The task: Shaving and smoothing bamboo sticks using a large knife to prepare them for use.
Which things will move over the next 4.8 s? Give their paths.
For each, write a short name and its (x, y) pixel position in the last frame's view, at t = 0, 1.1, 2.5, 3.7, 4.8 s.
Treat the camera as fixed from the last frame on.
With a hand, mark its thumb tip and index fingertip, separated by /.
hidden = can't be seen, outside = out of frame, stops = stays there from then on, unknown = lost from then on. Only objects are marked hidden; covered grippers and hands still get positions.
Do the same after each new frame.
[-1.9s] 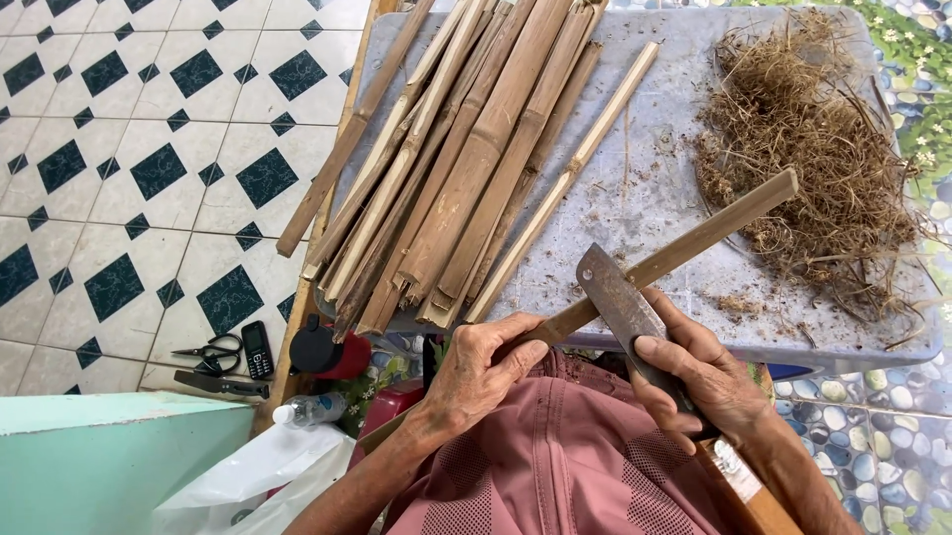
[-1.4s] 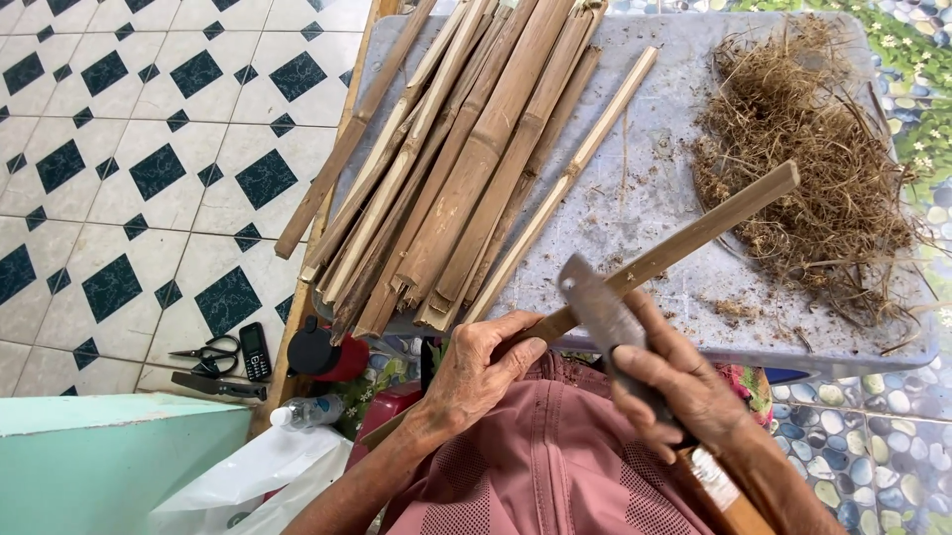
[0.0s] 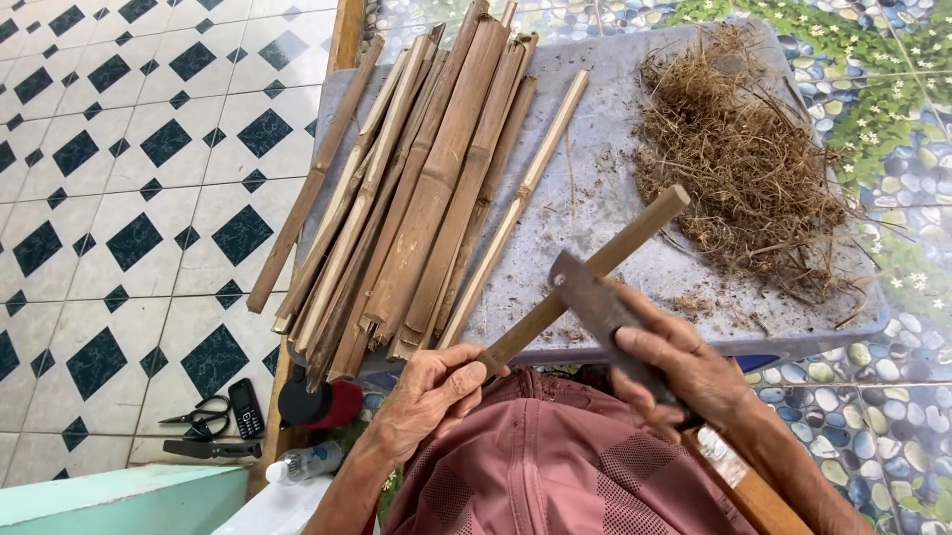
large knife with wooden handle: (662, 391) (598, 413) (717, 352) (718, 351) (599, 412)
flat brown bamboo strip: (513, 342) (496, 345) (487, 367) (488, 352) (481, 346)
left hand: (483, 370)/(504, 373) (502, 349)/(520, 354) (485, 377)/(503, 385) (482, 362)/(493, 344) (485, 355)/(492, 331)
right hand: (628, 341)/(606, 277) (551, 369)/(524, 300) (683, 281)/(670, 248) (685, 277)/(661, 231) (558, 365)/(539, 301)

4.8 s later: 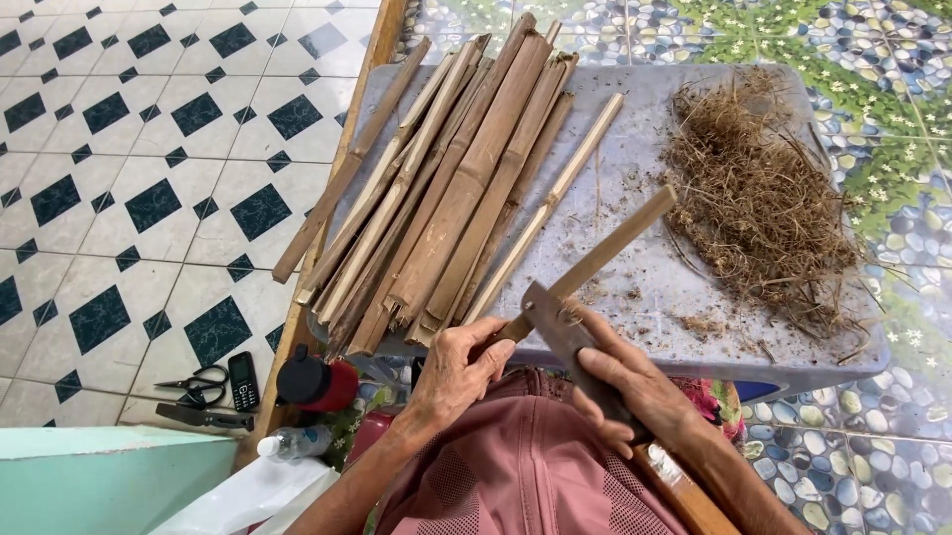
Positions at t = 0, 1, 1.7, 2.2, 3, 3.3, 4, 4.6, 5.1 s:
large knife with wooden handle: (617, 409) (660, 401) (740, 370) (809, 410) (633, 413) (625, 418) (724, 371) (669, 393) (641, 410)
flat brown bamboo strip: (509, 334) (517, 341) (527, 359) (547, 313) (536, 323) (538, 323) (540, 339) stops
left hand: (512, 343)/(520, 322) (510, 355)/(523, 348) (532, 372)/(536, 350) (562, 315)/(561, 305) (534, 337)/(552, 330) (535, 344)/(551, 330) (539, 345)/(549, 347) (534, 342)/(544, 341) (535, 346)/(545, 339)
right hand: (584, 359)/(568, 299) (618, 329)/(594, 296) (719, 316)/(746, 232) (790, 350)/(802, 274) (601, 364)/(586, 301) (593, 368)/(590, 310) (708, 305)/(702, 255) (645, 333)/(644, 278) (612, 350)/(612, 300)

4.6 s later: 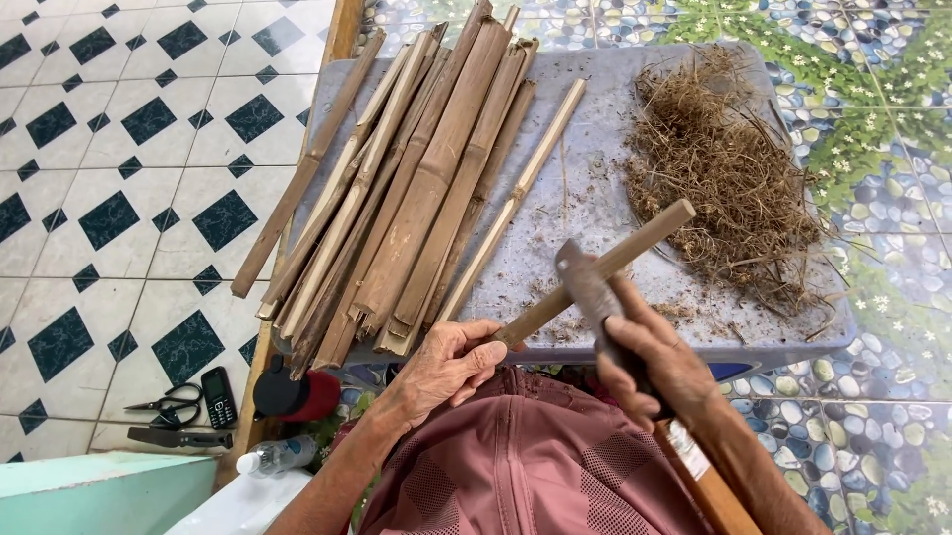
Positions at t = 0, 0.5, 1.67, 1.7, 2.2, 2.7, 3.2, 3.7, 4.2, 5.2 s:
large knife with wooden handle: (643, 386) (617, 405) (690, 356) (691, 356) (623, 401) (669, 385) (659, 383) (676, 376) (679, 375) (702, 352)
right hand: (616, 327)/(613, 270) (583, 347)/(583, 294) (675, 283)/(665, 241) (675, 283)/(665, 241) (588, 346)/(582, 283) (636, 321)/(624, 264) (630, 322)/(624, 267) (648, 310)/(637, 242) (654, 306)/(637, 256) (680, 284)/(670, 229)

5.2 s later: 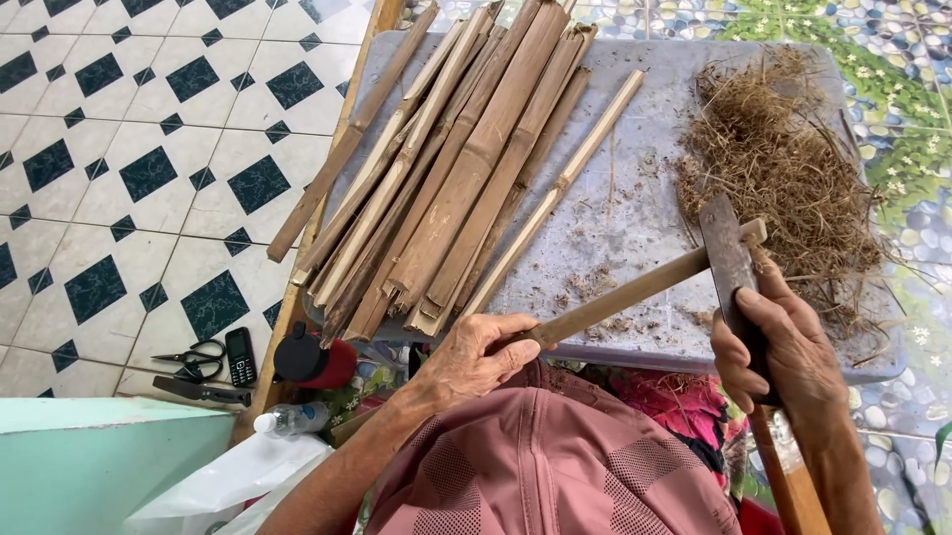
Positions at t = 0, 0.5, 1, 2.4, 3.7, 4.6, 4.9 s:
large knife with wooden handle: (757, 366) (789, 370) (628, 404) (688, 336) (698, 333) (625, 379) (635, 402)
flat brown bamboo strip: (546, 334) (532, 326) (521, 316) (534, 332) (551, 346) (532, 299) (551, 297)
left hand: (534, 347)/(549, 340) (531, 342)/(553, 337) (530, 326)/(530, 336) (551, 323)/(577, 293) (548, 347)/(564, 349) (526, 316)/(541, 300) (540, 327)/(556, 309)
right hand: (741, 292)/(735, 234) (779, 293)/(771, 267) (593, 341)/(580, 291) (655, 311)/(653, 304) (672, 302)/(665, 304) (614, 396)/(577, 335) (593, 410)/(585, 332)

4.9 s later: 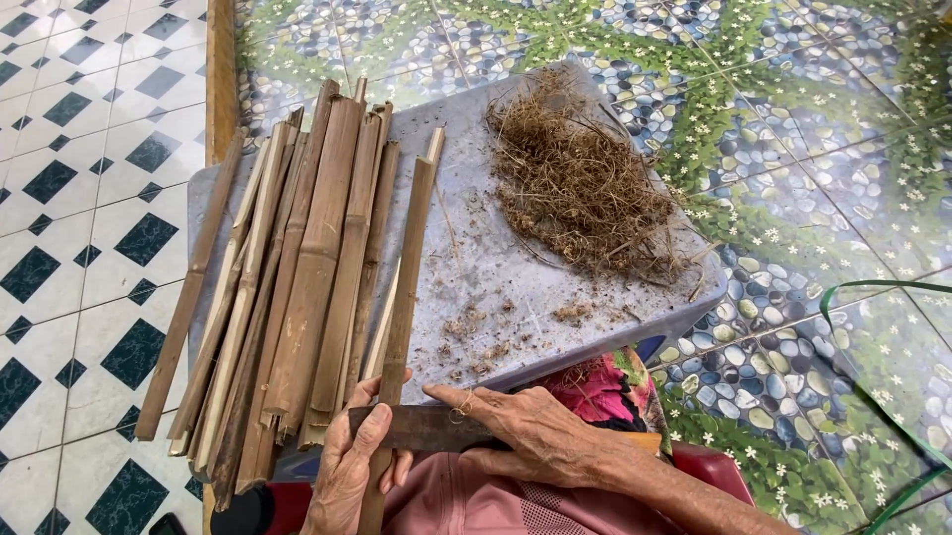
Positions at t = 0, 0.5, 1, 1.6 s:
large knife with wooden handle: (498, 431) (530, 372) (505, 422) (551, 356)
flat brown bamboo strip: (394, 369) (396, 390) (391, 396) (397, 401)
left hand: (388, 403)/(410, 374) (401, 420)/(413, 384) (388, 433)/(407, 381) (392, 438)/(417, 390)
right hand: (467, 455)/(432, 388) (501, 382)/(485, 310) (468, 402)/(435, 363) (535, 307)/(499, 274)

